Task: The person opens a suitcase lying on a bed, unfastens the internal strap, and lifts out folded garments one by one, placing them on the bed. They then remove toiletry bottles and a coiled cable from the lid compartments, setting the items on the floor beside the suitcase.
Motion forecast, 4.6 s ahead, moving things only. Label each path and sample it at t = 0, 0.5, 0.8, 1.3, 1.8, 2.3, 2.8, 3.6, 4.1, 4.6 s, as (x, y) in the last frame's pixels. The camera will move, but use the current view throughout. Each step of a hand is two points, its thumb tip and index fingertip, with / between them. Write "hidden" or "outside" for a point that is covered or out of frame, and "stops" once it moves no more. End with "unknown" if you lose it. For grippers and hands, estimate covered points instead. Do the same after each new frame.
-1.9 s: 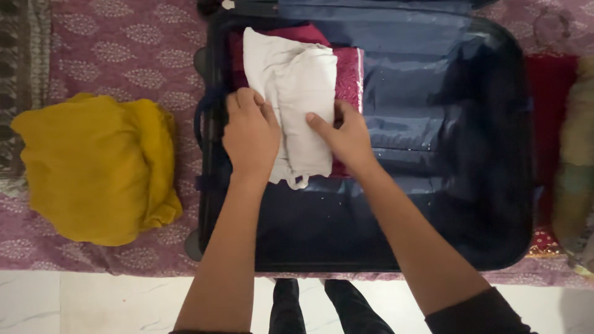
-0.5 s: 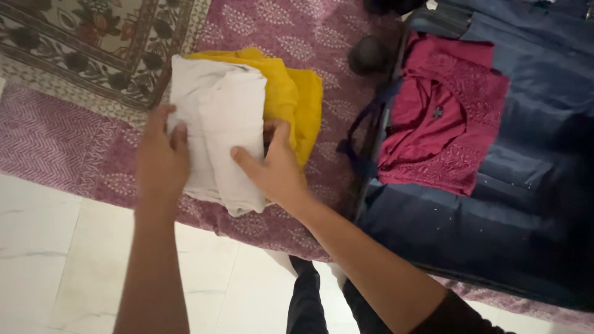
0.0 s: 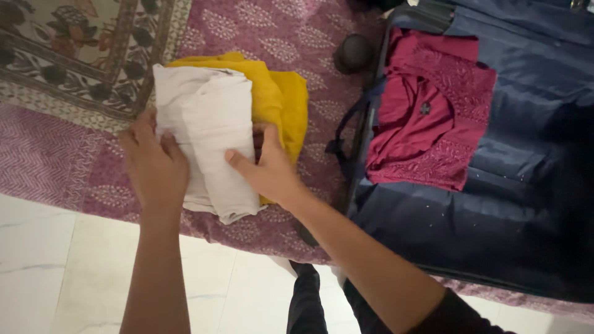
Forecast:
maroon folded top: (430, 111) (430, 111) (430, 111) (430, 111) (395, 108) (407, 109) (413, 131) (269, 137) (196, 145) (217, 124)
left hand: (168, 138)/(151, 109) (173, 96)/(160, 63) (247, 113)/(246, 85) (376, 112)/(347, 84) (385, 107)/(336, 82) (375, 106)/(363, 106) (369, 101)/(357, 109) (234, 169)/(187, 87) (157, 174)/(115, 98) (164, 149)/(128, 85)
right hand: (229, 154)/(250, 130) (417, 141)/(413, 127) (467, 143)/(471, 132) (435, 135)/(450, 115) (428, 123)/(454, 110) (436, 133)/(430, 112) (474, 139)/(440, 120) (337, 141)/(319, 110) (257, 153)/(257, 111) (270, 130)/(295, 82)

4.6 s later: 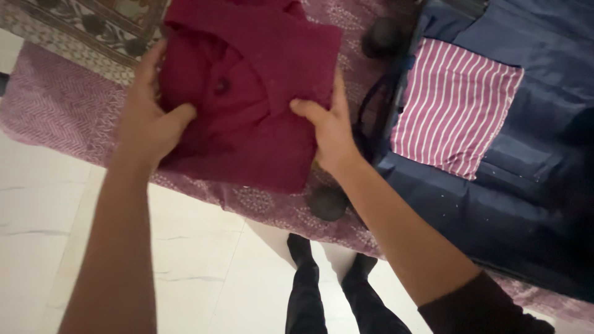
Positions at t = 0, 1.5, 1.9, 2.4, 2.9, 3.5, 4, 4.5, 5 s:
maroon folded top: (246, 93) (228, 99) stops
pink and white striped garment: (455, 109) (455, 109) (448, 111) (450, 118) (460, 131) (427, 79) (246, 81) (227, 94) (215, 88)
left hand: (189, 114)/(162, 45) (419, 132)/(391, 92) (420, 127)/(372, 98) (414, 119)/(395, 116) (422, 120)/(413, 117) (360, 74)/(358, 46) (172, 71)/(174, 47) (172, 107)/(153, 95) (249, 102)/(229, 61)
right hand: (297, 104)/(326, 59) (468, 142)/(478, 129) (465, 129)/(470, 126) (468, 123)/(458, 123) (487, 138)/(467, 129) (474, 110)/(446, 79) (325, 112)/(311, 55) (270, 115)/(294, 44) (274, 106)/(278, 63)

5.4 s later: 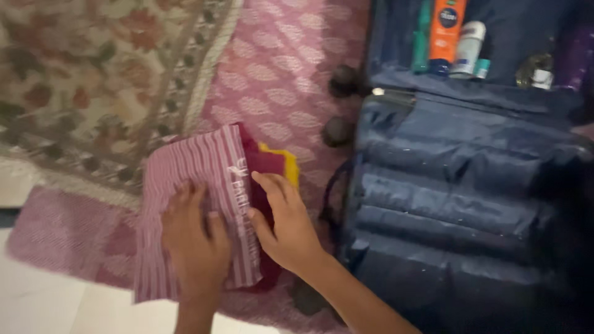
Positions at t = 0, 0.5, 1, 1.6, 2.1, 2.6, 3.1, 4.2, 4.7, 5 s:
pink and white striped garment: (197, 213) (225, 184) hidden hidden hidden hidden hidden hidden hidden hidden
zippered mesh suitcase pocket: (501, 39) (501, 39) (501, 39) (501, 39) (501, 39) (501, 39) (497, 40) (485, 51) (478, 55) (471, 56)
left hand: (216, 211)/(200, 180) (375, 127)/(373, 100) (417, 79)/(413, 51) (406, 81)/(391, 45) (404, 85)/(389, 52) (411, 85)/(394, 51) (414, 81)/(397, 45) (404, 84)/(389, 48) (399, 83)/(385, 49) (397, 83)/(382, 49)
right hand: (255, 212)/(258, 176) (416, 128)/(408, 122) (488, 88)/(488, 69) (458, 86)/(466, 57) (443, 40)/(448, 22) (377, 6)/outside (382, 2)/outside (461, 11)/(461, 6) (499, 16)/(499, 11) (521, 23)/(524, 19)

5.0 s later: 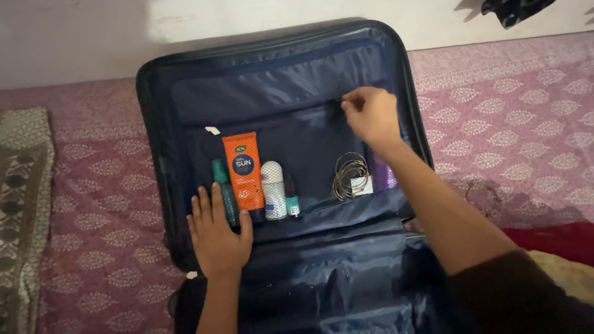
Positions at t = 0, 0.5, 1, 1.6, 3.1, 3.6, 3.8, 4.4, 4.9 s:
orange sunscreen tube: (244, 174) (244, 174) (244, 174) (244, 174) (255, 176) (240, 89) (223, 80) (107, 234) (165, 281)
left hand: (243, 209)/(213, 184) (242, 211)/(213, 184) (244, 210)/(215, 184) (249, 208)/(217, 183) (244, 140)/(237, 130) (249, 90)/(243, 73) (231, 79)/(231, 63) (100, 239)/(106, 227) (157, 280)/(152, 272)
right hand: (345, 103)/(347, 97) (389, 94)/(391, 88) (401, 90)/(404, 87) (274, 107)/(267, 100) (269, 139)/(271, 141) (258, 62)/(264, 56) (257, 37)/(252, 35) (286, 115)/(280, 115) (292, 150)/(296, 143)

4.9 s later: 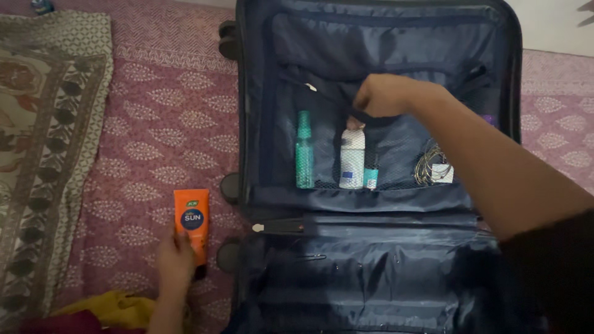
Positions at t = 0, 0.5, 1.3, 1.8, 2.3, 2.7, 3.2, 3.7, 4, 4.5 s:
white roll-on deodorant: (352, 159) (350, 162) (364, 74) (332, 47) (175, 180) (171, 227) (173, 220) (160, 227) stops
green spray bottle: (304, 153) (304, 153) (304, 153) (304, 153) (304, 153) (304, 153) (302, 153) (318, 124) (355, 60) (374, 59)
left hand: (185, 228)/(179, 219) (212, 153)/(199, 128) (360, 86)/(336, 59) (336, 42)/(312, 23) (182, 181)/(168, 180) (180, 228)/(160, 228) (183, 221)/(157, 216) (281, 114)/(265, 83) (364, 76)/(344, 36) (376, 67)/(359, 37)
right hand: (358, 124)/(360, 118) (347, 137)/(367, 144) (366, 73)/(370, 61) (358, 54)/(353, 62) (330, 115)/(329, 124) (313, 118)/(316, 125) (304, 116)/(312, 123) (337, 81)/(336, 87) (360, 53)/(357, 50) (393, 28)/(382, 25)

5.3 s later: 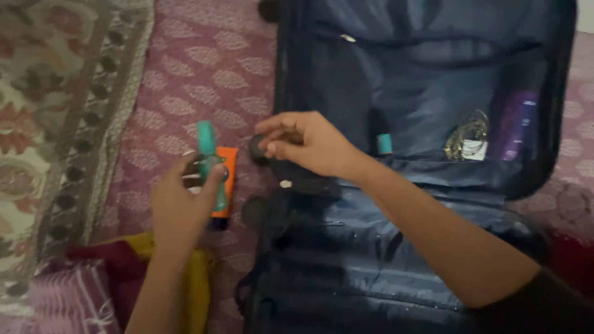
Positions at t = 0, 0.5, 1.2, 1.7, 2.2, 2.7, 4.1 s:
green spray bottle: (210, 165) (174, 192) (180, 191) stops
small dark bottle with teal label: (384, 139) (384, 139) (384, 139) (384, 139) (384, 139) (384, 139) (415, 57)
zippered mesh suitcase pocket: (427, 107) (427, 107) (427, 107) (427, 107) (420, 116) (419, 122) (426, 109)
left hand: (222, 169)/(202, 154) (188, 198)/(168, 190) (241, 134)/(212, 110) (398, 107)/(403, 69) (422, 66)/(405, 73) (389, 100)/(377, 108) (402, 31)/(391, 13)
right hand: (273, 148)/(259, 129) (259, 172)/(249, 161) (334, 130)/(326, 122) (437, 80)/(431, 67) (435, 76)/(438, 83) (418, 80)/(416, 101) (398, 52)/(403, 41)

